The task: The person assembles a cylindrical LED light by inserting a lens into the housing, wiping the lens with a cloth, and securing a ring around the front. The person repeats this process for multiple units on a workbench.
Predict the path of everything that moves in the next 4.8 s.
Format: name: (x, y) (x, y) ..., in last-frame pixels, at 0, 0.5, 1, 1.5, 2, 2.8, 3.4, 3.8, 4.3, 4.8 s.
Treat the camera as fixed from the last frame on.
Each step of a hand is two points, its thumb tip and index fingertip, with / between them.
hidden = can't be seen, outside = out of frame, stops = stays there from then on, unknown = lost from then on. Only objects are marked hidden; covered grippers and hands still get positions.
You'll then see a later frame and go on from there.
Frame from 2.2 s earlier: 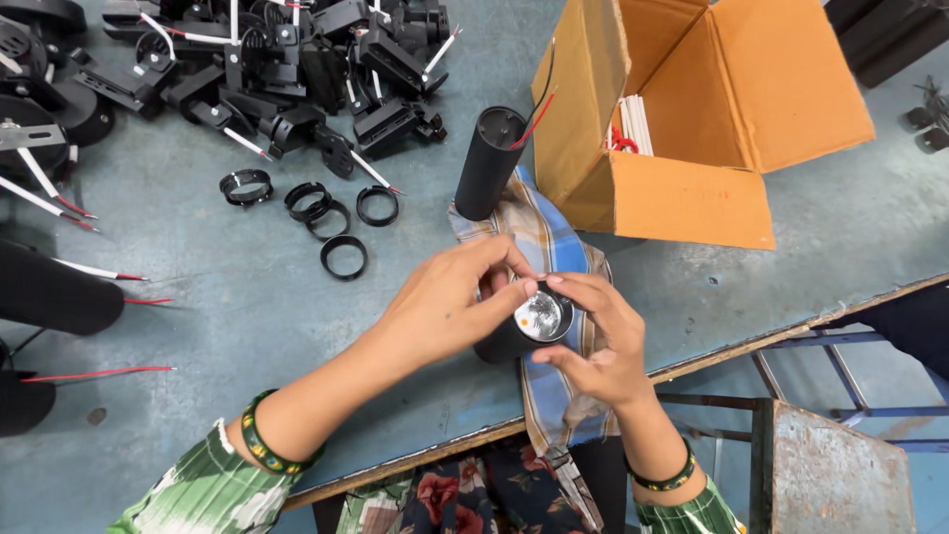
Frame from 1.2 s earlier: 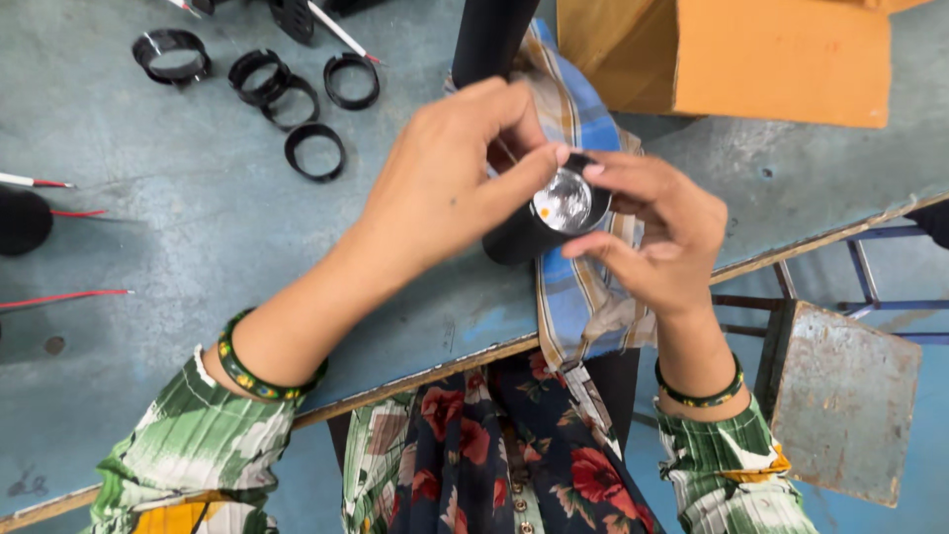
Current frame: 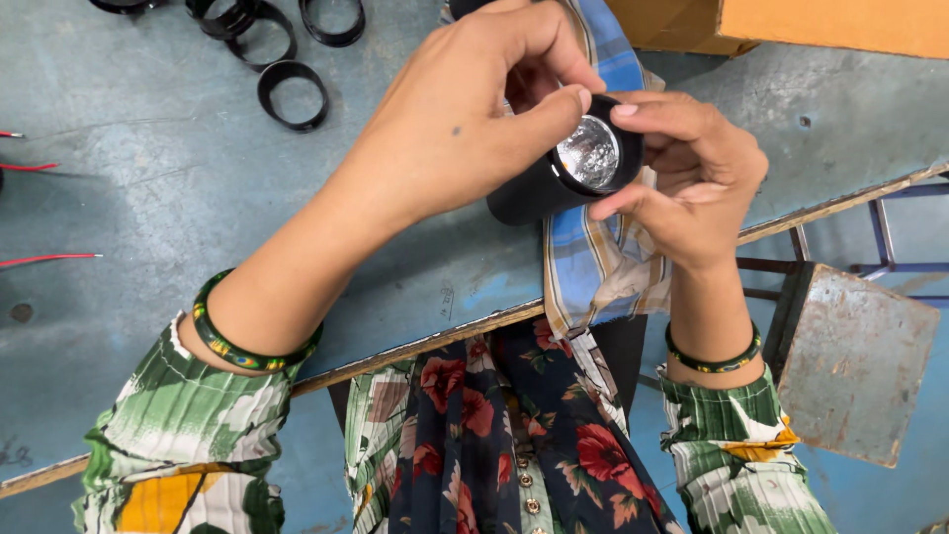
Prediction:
black cylindrical LED housing with reflector: (560, 168) (568, 160) (594, 124) (598, 125) (598, 127) (620, 102) (605, 130) (590, 182) stops
black retaining ring: (596, 147) (603, 139) (621, 114) (625, 115) (623, 116) (677, 62) (681, 85) (693, 139) (650, 129) (641, 137)
left hand: (580, 99)/(570, 89) (595, 108)/(586, 56) (613, 155)/(647, 34) (606, 156)/(658, 35) (624, 156)/(635, 39) (660, 132)/outside (690, 157)/(710, 22) (734, 196)/(681, 71) (696, 176)/(636, 74) (684, 181)/(629, 81)
right hand: (599, 198)/(632, 111) (606, 201)/(638, 107) (601, 189)/(663, 64) (604, 190)/(651, 92) (599, 192)/(649, 86) (584, 170)/(615, 81) (532, 183)/(550, 130) (552, 217)/(536, 159) (559, 201)/(538, 148) (578, 208)/(579, 150)

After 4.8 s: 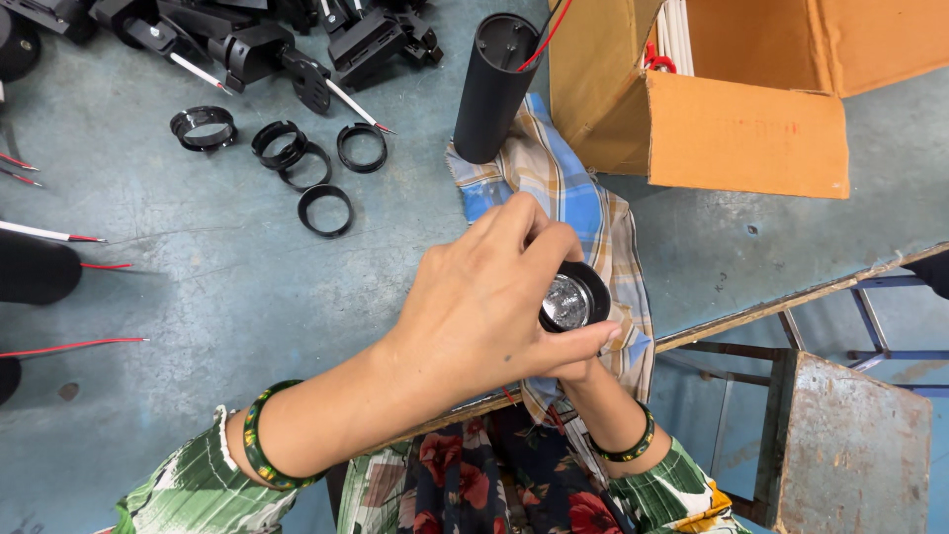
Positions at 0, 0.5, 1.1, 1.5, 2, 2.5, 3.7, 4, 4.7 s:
black cylindrical LED housing with reflector: (555, 304) (547, 320) (550, 326) (549, 338) (567, 331) (599, 338) (574, 312) (582, 357) hidden
black retaining ring: (572, 298) (563, 321) (569, 321) (565, 334) (578, 326) (607, 333) (579, 311) (591, 346) hidden
left hand: (605, 333)/(561, 257) (591, 357)/(557, 285) (602, 372)/(556, 283) (599, 384)/(547, 294) (611, 391)/(575, 281) (583, 384)/(614, 342) (541, 345)/(579, 312) (553, 398)/(603, 304) (823, 341)/(771, 256)
right hand: (545, 328)/(546, 278) (528, 342)/(564, 289) (574, 354)/(575, 300) (573, 368)/(567, 311) (540, 372)/(602, 289) (575, 383)/(623, 347) (541, 357)/(581, 344) (558, 401)/(600, 373) (557, 353)/(553, 308)

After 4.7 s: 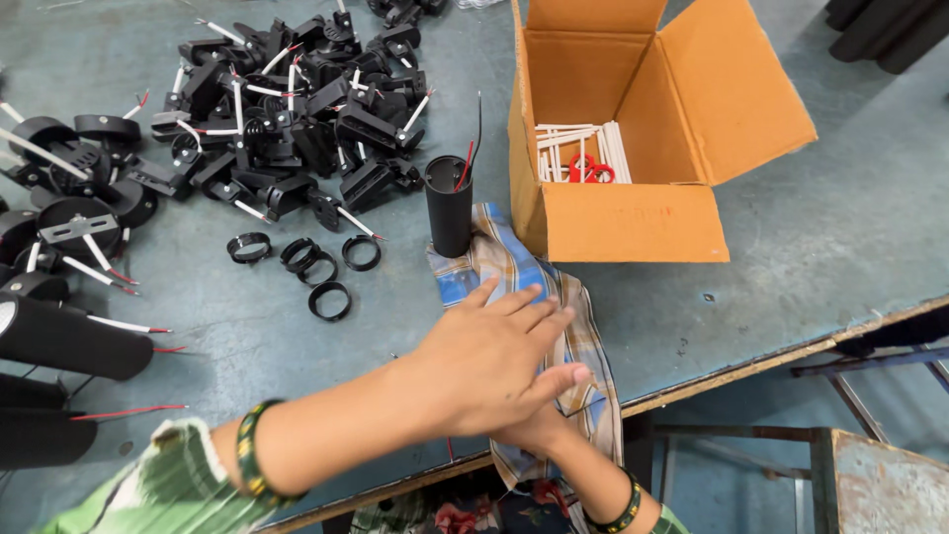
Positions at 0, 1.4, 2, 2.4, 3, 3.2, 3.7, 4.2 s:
black cylindrical LED housing with reflector: hidden (457, 356) (465, 375) (469, 376) (472, 393) (465, 401) (460, 415) (461, 429)
black retaining ring: hidden (457, 350) (461, 365) (465, 364) (472, 387) (471, 393) (470, 407) (471, 419)
left hand: (580, 366)/(565, 307) (438, 361)/(432, 290) (479, 403)/(458, 327) (482, 393)/(468, 325) (485, 414)/(471, 349) (482, 427)/(468, 355) (476, 447)/(465, 370) (478, 464)/(462, 385)
right hand: (463, 410)/(464, 371) (424, 387)/(464, 311) (445, 413)/(479, 338) (448, 420)/(481, 338) (449, 418)/(499, 348) (462, 436)/(484, 363) (463, 457)/(481, 374) (460, 469)/(485, 385)

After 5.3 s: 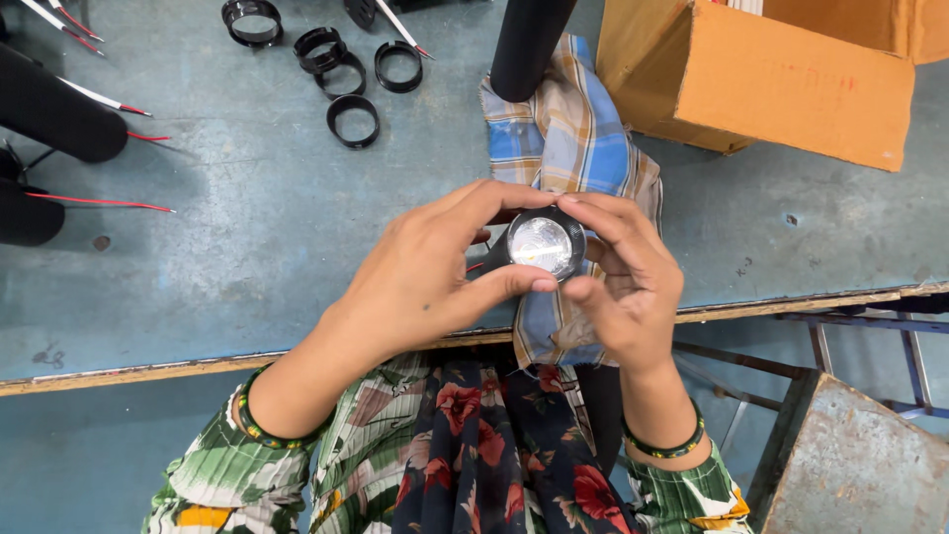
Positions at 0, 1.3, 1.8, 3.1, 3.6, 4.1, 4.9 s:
black cylindrical LED housing with reflector: (528, 249) (513, 211) (498, 196) (489, 200) (487, 224) (487, 214) (485, 200)
black retaining ring: (544, 245) (520, 208) (505, 193) (499, 195) (496, 213) (497, 204) (493, 194)
left hand: (550, 284)/(545, 194) (535, 246)/(534, 147) (511, 218)/(526, 145) (485, 205)/(493, 165) (479, 228)/(487, 215) (484, 248)/(467, 221) (470, 232)/(462, 223)
right hand: (569, 284)/(572, 207) (556, 232)/(557, 224) (533, 227)/(540, 207) (505, 225)/(541, 192) (507, 242)/(510, 218) (493, 244)/(519, 222) (487, 239)/(509, 214)

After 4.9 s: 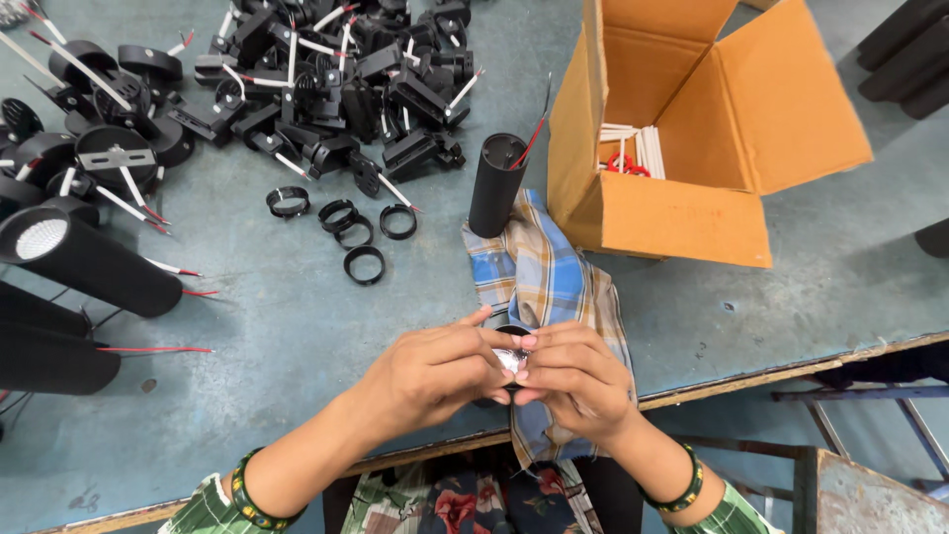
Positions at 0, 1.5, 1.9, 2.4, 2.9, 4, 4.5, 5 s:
black cylindrical LED housing with reflector: (506, 363) (473, 335) (488, 345) (508, 358) (511, 368) (513, 373) (523, 381) (519, 388)
black retaining ring: (512, 357) (471, 322) (492, 335) (528, 351) (538, 364) (541, 372) (535, 379) (528, 382)
left hand: (496, 391)/(491, 386) (457, 360)/(447, 341) (482, 381)/(478, 347) (539, 392)/(528, 308) (549, 401)/(540, 327) (553, 413)/(547, 338) (548, 398)/(537, 344) (546, 410)/(535, 347)
right hand: (509, 393)/(526, 373) (457, 371)/(473, 304) (468, 384)/(487, 312) (489, 396)/(506, 323) (493, 401)/(515, 331) (494, 405)/(519, 336) (499, 417)/(521, 341) (526, 442)/(569, 367)

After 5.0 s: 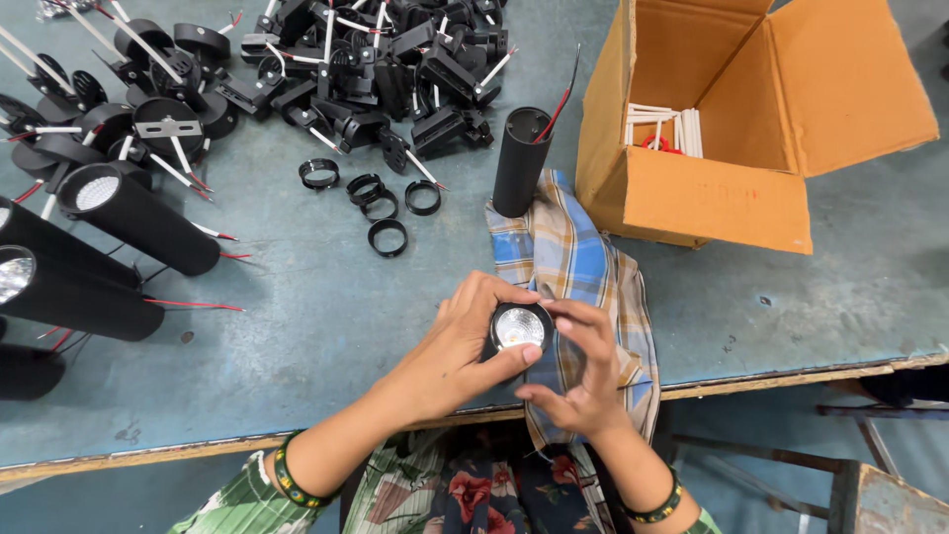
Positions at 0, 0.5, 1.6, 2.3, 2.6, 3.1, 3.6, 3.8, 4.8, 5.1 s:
black cylindrical LED housing with reflector: (512, 335) (503, 318) (504, 333) (492, 331) (487, 347) (473, 340) stops
black retaining ring: (520, 329) (512, 314) (506, 317) (491, 321) (484, 336) (470, 324) stops
left hand: (534, 353)/(530, 296) (526, 338)/(524, 280) (519, 370)/(509, 300) (509, 374)/(505, 306) (508, 384)/(502, 312) (480, 378)/(497, 334) (477, 381)/(496, 339) (481, 380)/(495, 327) (496, 375)/(493, 316) (494, 371)/(489, 304)
right hand: (517, 391)/(564, 318) (515, 359)/(537, 312) (481, 351)/(507, 283) (452, 344)/(494, 282) (443, 364)/(481, 296) (467, 356)/(463, 287) (458, 355)/(461, 291) (443, 367)/(444, 296) (438, 332)/(447, 306) (436, 328)/(442, 306)

